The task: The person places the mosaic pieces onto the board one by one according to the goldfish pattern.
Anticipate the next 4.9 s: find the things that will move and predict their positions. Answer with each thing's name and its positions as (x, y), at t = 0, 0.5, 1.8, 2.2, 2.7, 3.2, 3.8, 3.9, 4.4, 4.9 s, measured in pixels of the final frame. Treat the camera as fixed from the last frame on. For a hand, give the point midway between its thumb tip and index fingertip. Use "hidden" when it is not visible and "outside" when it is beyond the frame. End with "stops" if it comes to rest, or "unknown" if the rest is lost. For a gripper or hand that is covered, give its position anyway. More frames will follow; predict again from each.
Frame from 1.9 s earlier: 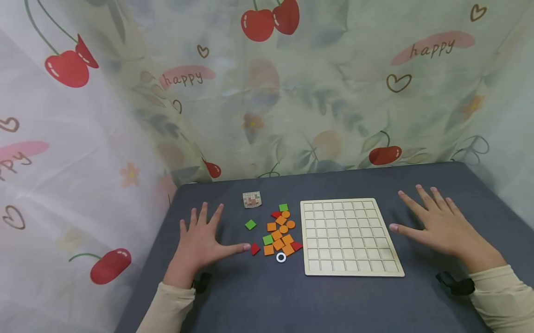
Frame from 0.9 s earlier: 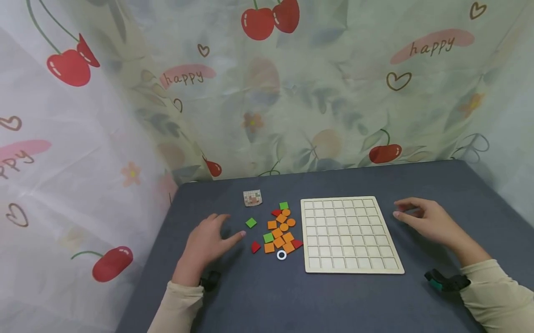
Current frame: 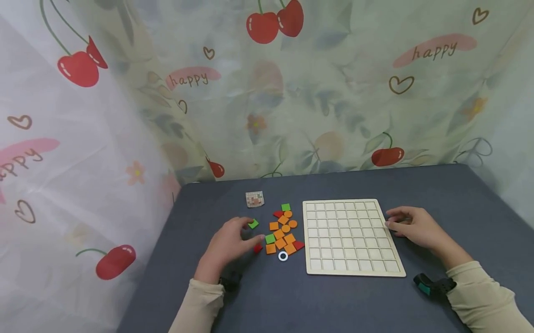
orange round piece: (288, 214) (288, 214) (288, 214) (289, 212) (292, 213) (294, 213) (305, 217) (308, 218) (312, 222) (312, 221)
left hand: (260, 228) (267, 228) (291, 211) (292, 214) (297, 213) (297, 212) (308, 215) (310, 217) (314, 220) (314, 221)

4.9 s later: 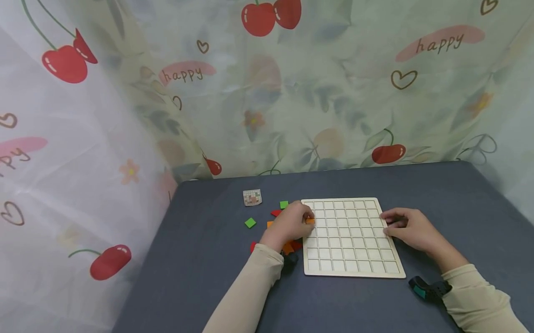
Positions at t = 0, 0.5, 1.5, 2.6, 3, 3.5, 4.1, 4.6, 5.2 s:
orange round piece: hidden hidden (290, 223) (300, 227) (309, 236) (311, 240) stops
left hand: (312, 220) (299, 212) (294, 220) (304, 225) (312, 235) (313, 239) (300, 225) (289, 226) (296, 224)

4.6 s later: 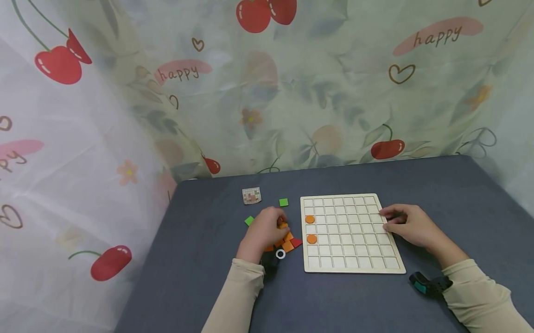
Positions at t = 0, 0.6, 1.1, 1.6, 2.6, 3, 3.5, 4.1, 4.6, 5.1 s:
orange round piece: (284, 226) (291, 225) (292, 228) (299, 226) (323, 245) stops
left hand: (289, 223) (295, 222) (296, 226) (302, 225) (325, 244) (327, 246) stops

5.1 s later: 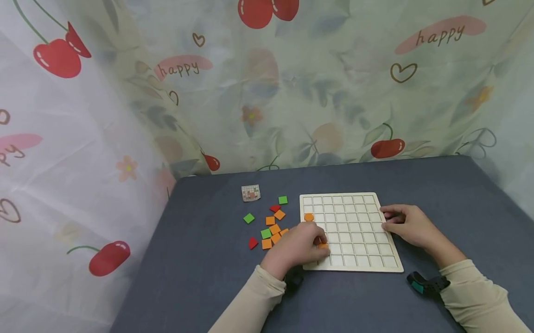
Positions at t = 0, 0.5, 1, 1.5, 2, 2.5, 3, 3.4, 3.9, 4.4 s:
red quarter-circle piece: (253, 242) (253, 242) (253, 243) (252, 243) (250, 245) (251, 244) (256, 243) (277, 240) (320, 243) (335, 245)
left hand: (325, 246) (311, 231) (267, 233) (263, 243) (257, 244) (258, 244) (263, 242) (284, 240) (323, 243) (339, 246)

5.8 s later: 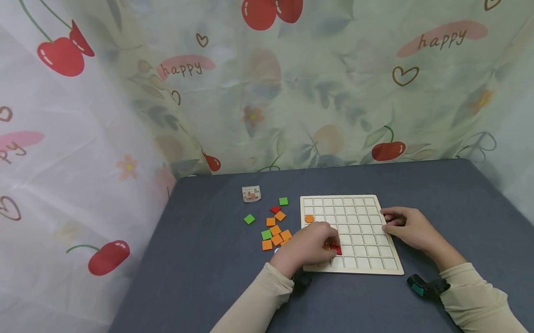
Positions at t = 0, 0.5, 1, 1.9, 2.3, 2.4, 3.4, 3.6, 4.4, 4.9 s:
white and black eye piece: (278, 252) (278, 252) (278, 252) (278, 252) (278, 252) (278, 252) (279, 253) (279, 252) (280, 248) (296, 241)
left hand: (334, 246) (321, 235) (299, 221) (277, 214) (277, 222) (277, 223) (282, 251) (282, 252) (282, 248) (298, 241)

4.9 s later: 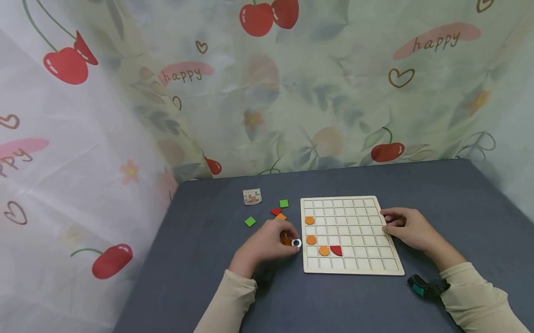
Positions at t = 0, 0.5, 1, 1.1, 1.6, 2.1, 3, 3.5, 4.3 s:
white and black eye piece: (296, 242) (320, 238) (331, 236) (333, 237) stops
left hand: (298, 242) (320, 238) (331, 235) (332, 235) (334, 238) (333, 237) (306, 231) (286, 235) (281, 232)

